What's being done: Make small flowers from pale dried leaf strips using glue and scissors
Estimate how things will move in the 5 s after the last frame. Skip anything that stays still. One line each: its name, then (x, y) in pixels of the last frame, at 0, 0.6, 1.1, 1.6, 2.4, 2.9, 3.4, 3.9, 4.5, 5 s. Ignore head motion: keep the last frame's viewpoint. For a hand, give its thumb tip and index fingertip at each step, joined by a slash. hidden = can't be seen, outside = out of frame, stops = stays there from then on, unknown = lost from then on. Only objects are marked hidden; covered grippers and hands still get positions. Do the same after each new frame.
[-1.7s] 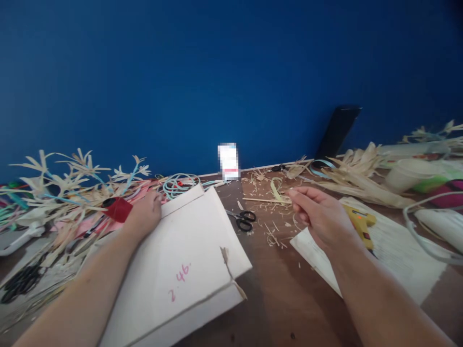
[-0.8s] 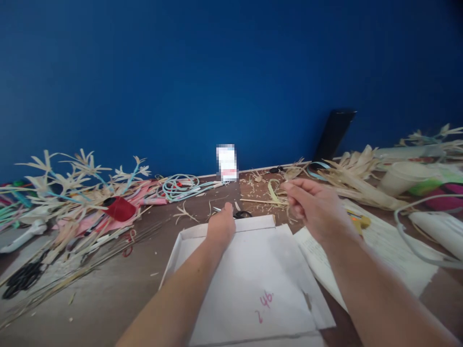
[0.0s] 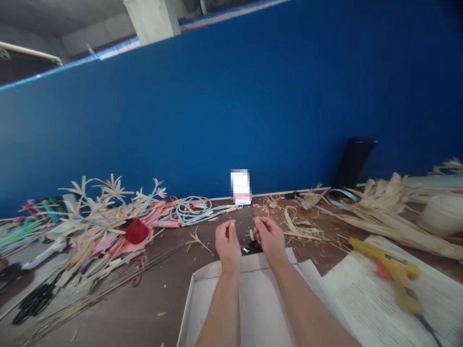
small pale dried leaf strip: (252, 231) (251, 227) (249, 224) (250, 223) (251, 225) (249, 230) (247, 230) (247, 233) (246, 232) (241, 232)
left hand: (232, 221)/(234, 220) (251, 228)/(255, 230) (244, 225)/(248, 225) (245, 225)/(248, 225) (247, 227)/(251, 228) (244, 228)/(249, 223) (245, 229)/(249, 227) (241, 229)/(244, 227) (242, 232)/(244, 233) (237, 228)/(239, 229)

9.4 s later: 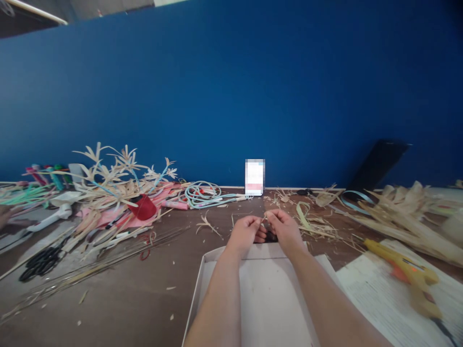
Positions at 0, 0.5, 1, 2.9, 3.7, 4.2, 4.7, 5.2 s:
yellow hot glue gun: (408, 269) (408, 269) (408, 269) (427, 269) (333, 235) (324, 235) (315, 235) (312, 235)
right hand: (267, 213)/(267, 217) (267, 214)/(267, 217) (267, 212)/(266, 217) (419, 279)/(436, 292) (327, 249)/(317, 245) unknown

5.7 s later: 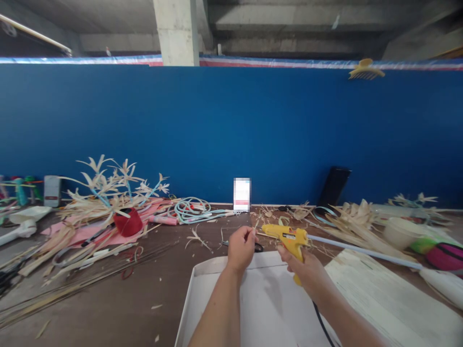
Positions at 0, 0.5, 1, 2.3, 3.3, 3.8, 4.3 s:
right hand: (280, 245)/(283, 259) (279, 246)/(279, 254) (279, 246)/(280, 252) (279, 244)/(280, 251) (281, 242)/(282, 249) (281, 241)/(283, 250) (285, 241)/(286, 253)

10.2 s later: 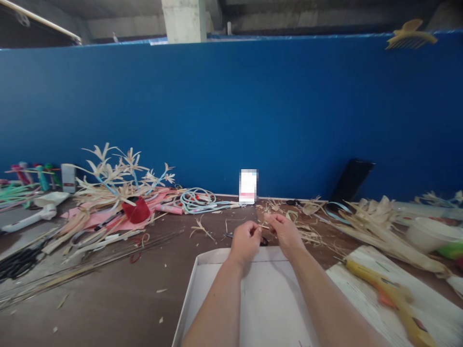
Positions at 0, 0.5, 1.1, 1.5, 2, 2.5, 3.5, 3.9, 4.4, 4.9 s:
right hand: (266, 216)/(268, 222) (266, 216)/(268, 223) (265, 215)/(267, 223) (266, 215)/(267, 222) (267, 215)/(265, 221) (267, 213)/(264, 218) (265, 214)/(266, 220) (266, 215)/(266, 220) (265, 215)/(265, 221) (274, 208)/(263, 212)

